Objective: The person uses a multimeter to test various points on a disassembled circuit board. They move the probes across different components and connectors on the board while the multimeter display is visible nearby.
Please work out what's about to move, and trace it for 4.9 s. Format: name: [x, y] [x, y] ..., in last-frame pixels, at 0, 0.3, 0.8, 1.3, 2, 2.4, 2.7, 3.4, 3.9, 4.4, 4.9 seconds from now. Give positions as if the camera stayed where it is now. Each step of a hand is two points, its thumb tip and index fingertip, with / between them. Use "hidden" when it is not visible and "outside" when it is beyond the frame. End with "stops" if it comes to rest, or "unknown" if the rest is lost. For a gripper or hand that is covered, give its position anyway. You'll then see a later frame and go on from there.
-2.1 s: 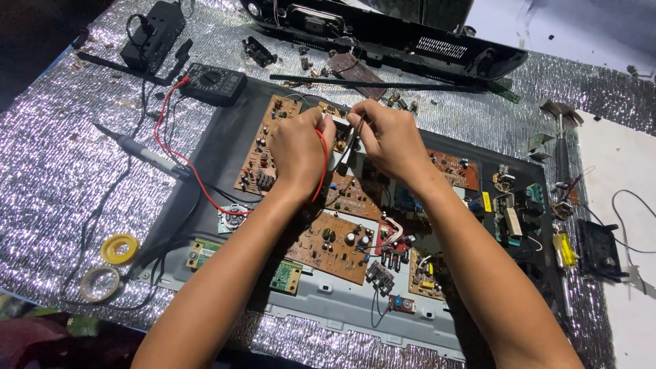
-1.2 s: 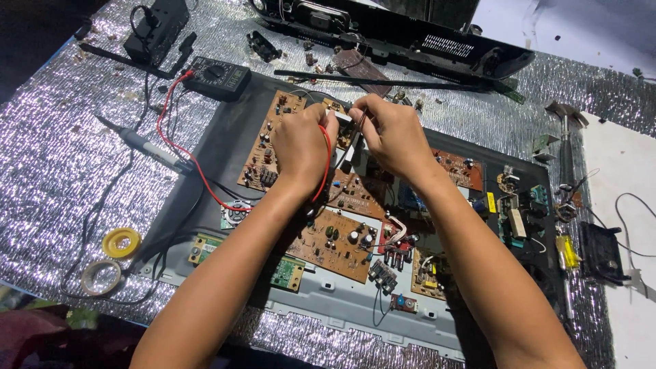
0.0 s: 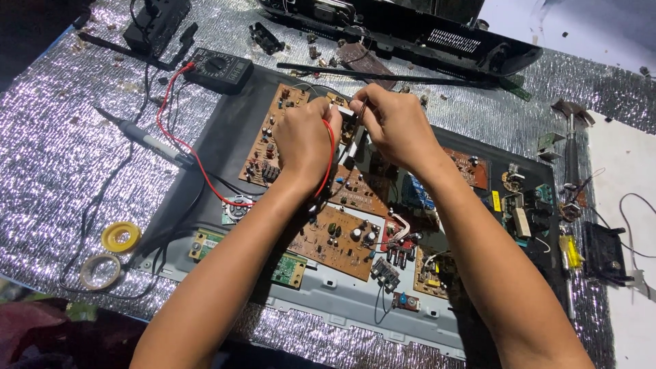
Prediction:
red multimeter probe: [326, 123] [326, 123] [331, 126] [330, 127] [330, 127] [330, 126] [329, 126] [344, 122] stops
black multimeter probe: [352, 105] [352, 105] [358, 107] [357, 108] [357, 109] [357, 108] [356, 104] [365, 119] stops
left hand: [333, 110]/[326, 128] [333, 110]/[326, 128] [338, 111]/[332, 132] [336, 110]/[331, 131] [334, 112]/[329, 133] [335, 112]/[329, 132] [336, 113]/[329, 129] [342, 111]/[342, 122] stops
right hand: [354, 104]/[355, 107] [354, 105]/[356, 108] [361, 105]/[360, 109] [360, 107]/[359, 108] [360, 108]/[359, 109] [360, 108]/[360, 109] [360, 107]/[360, 110] [368, 108]/[368, 106] [364, 110]/[363, 112] [367, 112]/[367, 115] [369, 110]/[370, 113]

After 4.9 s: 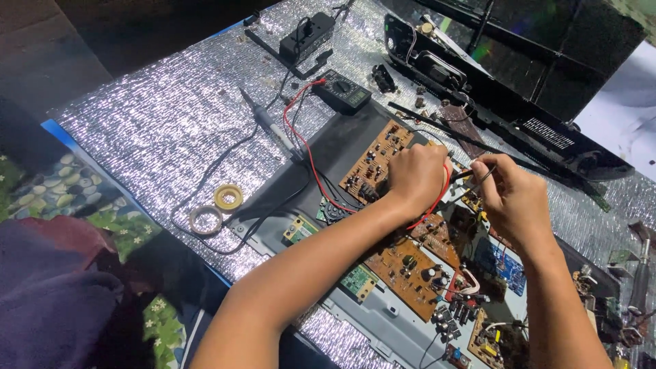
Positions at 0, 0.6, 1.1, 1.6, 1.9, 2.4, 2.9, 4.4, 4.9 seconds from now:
red multimeter probe: [446, 168] [443, 161] [404, 144] [286, 229] [264, 250] [274, 246] [274, 240] [385, 191] [382, 186]
black multimeter probe: [467, 173] [465, 168] [479, 169] [453, 227] [420, 272] [420, 279] [406, 276] [435, 196] [426, 192]
left hand: [439, 156]/[437, 170] [432, 147]/[441, 170] [431, 135]/[420, 149] [283, 193]/[280, 233] [254, 224]/[258, 241] [268, 220]/[270, 246] [265, 222]/[267, 243] [409, 175]/[398, 193] [399, 175]/[391, 191]
right hand: [477, 167]/[474, 169] [477, 162]/[474, 164] [487, 169]/[485, 165] [456, 248]/[458, 236] [415, 301]/[427, 289] [412, 310]/[420, 300] [399, 308]/[409, 299] [448, 192]/[442, 185] [437, 190]/[431, 182]

